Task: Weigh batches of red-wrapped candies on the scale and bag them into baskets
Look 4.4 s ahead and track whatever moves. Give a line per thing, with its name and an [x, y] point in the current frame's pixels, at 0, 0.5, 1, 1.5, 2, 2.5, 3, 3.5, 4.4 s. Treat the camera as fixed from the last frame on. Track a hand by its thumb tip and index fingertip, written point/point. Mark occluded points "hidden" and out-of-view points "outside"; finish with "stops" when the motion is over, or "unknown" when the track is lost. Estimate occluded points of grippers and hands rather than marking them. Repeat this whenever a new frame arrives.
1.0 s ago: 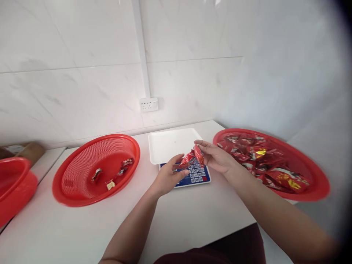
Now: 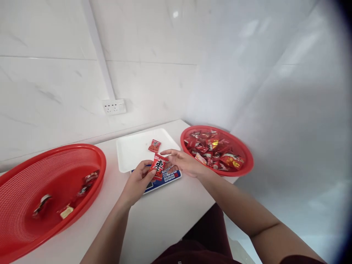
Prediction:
red candy packet with black character: [159, 166] [194, 147] hidden hidden hidden hidden hidden hidden hidden
red snack packet with yellow lettering and white figure: [216, 143] [202, 144] [190, 144] [178, 145] [155, 161] [157, 157] [157, 157] [160, 157] [144, 147]
left hand: [157, 169]/[156, 164] [162, 174]/[162, 167] [161, 175]/[162, 167] [158, 173]/[160, 166] [147, 165]/[152, 170] [147, 165]/[152, 169] [147, 166]/[152, 170] [148, 169]/[149, 177] [152, 169]/[151, 172]
right hand: [166, 158]/[160, 155] [201, 144]/[197, 138] [217, 142]/[216, 143] [184, 140]/[186, 142] [161, 152]/[163, 156] [163, 149]/[167, 154] [164, 149]/[168, 153] [164, 150]/[167, 153] [218, 153]/[215, 152]

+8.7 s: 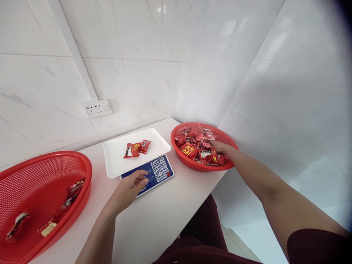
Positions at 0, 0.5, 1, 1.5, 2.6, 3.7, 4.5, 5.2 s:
small dark red candy: hidden hidden [154, 162] [126, 166] [121, 164] stops
red candy packet with white circle: hidden hidden hidden [155, 161] [144, 157] [147, 156] stops
small red candy with silver print: hidden hidden hidden hidden hidden [93, 160] [76, 164] [92, 166]
orange-red wrapped candy: hidden [212, 128] [158, 150] [152, 149] [152, 154] [164, 170] [133, 163] [133, 163]
red wrapped candy with gold print: hidden hidden hidden hidden [154, 170] [170, 176] [171, 172] [172, 193]
left hand: [147, 178]/[149, 176] [148, 179]/[149, 176] [144, 169]/[146, 160] [129, 164]/[129, 163] [134, 170]/[135, 161] [93, 164]/[92, 162] [73, 171]/[73, 167] [90, 172]/[87, 167]

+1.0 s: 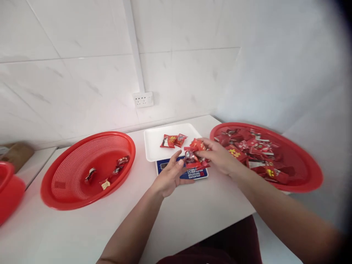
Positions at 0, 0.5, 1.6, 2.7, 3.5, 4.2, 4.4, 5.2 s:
small dark red candy: [190, 156] [162, 153] [158, 150] stops
red candy packet with white circle: hidden [189, 156] [180, 149] stops
small red candy with silver print: hidden hidden hidden [142, 141] [132, 141] [144, 145] [160, 152] [202, 192]
orange-red wrapped candy: [197, 144] [190, 142] [190, 147] [199, 166] [169, 152] stops
red wrapped candy with gold print: hidden hidden [191, 163] [206, 174] [208, 171] [206, 192] [206, 191] [216, 197]
left hand: [183, 159]/[183, 151] [167, 152]/[167, 151] [173, 158]/[173, 150] [142, 144]/[141, 142] [130, 146]/[130, 143] [143, 149]/[140, 145] [161, 156]/[160, 151] [203, 196]/[207, 194]
right hand: [196, 151]/[192, 144] [186, 148]/[186, 142] [184, 151]/[186, 147] [196, 168]/[197, 166] [200, 168]/[201, 168] [198, 189]/[200, 192] [198, 188]/[199, 191] [208, 196]/[205, 198]

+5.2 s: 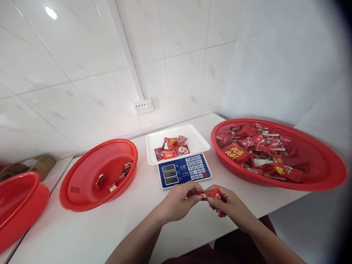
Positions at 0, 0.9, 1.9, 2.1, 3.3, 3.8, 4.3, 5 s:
small dark red candy: [159, 154] [159, 154] [159, 154] [159, 154] [159, 154] [159, 154] [159, 156] [125, 156]
small red candy with silver print: [200, 194] [196, 201] [194, 201] [194, 201] [186, 202] [200, 195] stops
red wrapped candy with gold print: [216, 198] [207, 203] [207, 204] [206, 203] [189, 208] [207, 201] stops
red plastic mesh basket: [100, 174] [93, 167] [1, 210] stops
red plastic mesh basket: [18, 207] [18, 207] hidden hidden [93, 207] [103, 180] stops
left hand: [201, 197]/[205, 196] [89, 192]/[87, 189] unknown
right hand: [205, 197]/[205, 199] [198, 202]/[196, 202] [197, 202]/[194, 201] [197, 203]/[194, 202] [189, 206]/[184, 205] [200, 199]/[197, 197] stops

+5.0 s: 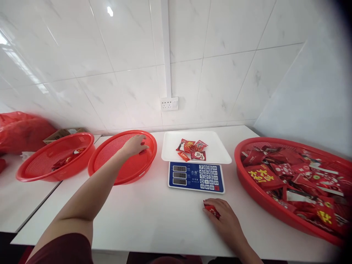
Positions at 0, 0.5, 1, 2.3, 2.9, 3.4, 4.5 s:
small square red candy packet: [201, 145] [201, 145] [201, 145] [201, 145] [196, 149] [139, 144] [127, 164]
red snack packet with yellow lettering and white figure: [186, 146] [190, 145] [185, 143] [139, 162] stops
small dark red candy: [143, 145] [132, 152] stops
red candy packet with white circle: [199, 155] [199, 155] [199, 155] [199, 155] [193, 154] [136, 143] [131, 175]
orange-red wrapped candy: [184, 156] [187, 154] [184, 149] hidden hidden hidden hidden
left hand: [150, 147]/[149, 141] [196, 160]/[196, 145] [193, 157]/[191, 147] [200, 159]/[201, 141] [198, 147]/[199, 145] [144, 141]/[143, 141] [198, 207]/[201, 208]
right hand: [205, 209]/[203, 205] [206, 209]/[204, 206] [206, 208]/[204, 204] [207, 209]/[204, 204] [207, 208]/[205, 205] [206, 208]/[204, 204] [274, 167]/[277, 157]

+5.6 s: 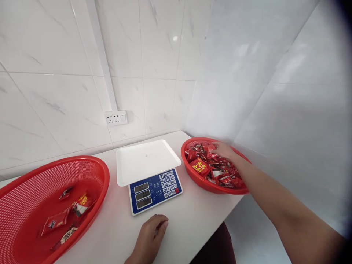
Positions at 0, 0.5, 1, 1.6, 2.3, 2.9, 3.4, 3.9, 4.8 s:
large plain red snack packet: [210, 149] [155, 155] [151, 158] stops
dark red patterned snack packet: hidden hidden hidden hidden hidden [205, 152] [203, 142] [177, 149] [152, 156]
right hand: [210, 150]/[211, 144] [160, 155]/[158, 143] [161, 151]/[161, 152] [195, 156]/[192, 149] [206, 161]/[200, 152] [205, 155]/[202, 153] [208, 138]/[202, 140] [178, 153]/[177, 151] [157, 156]/[156, 150]

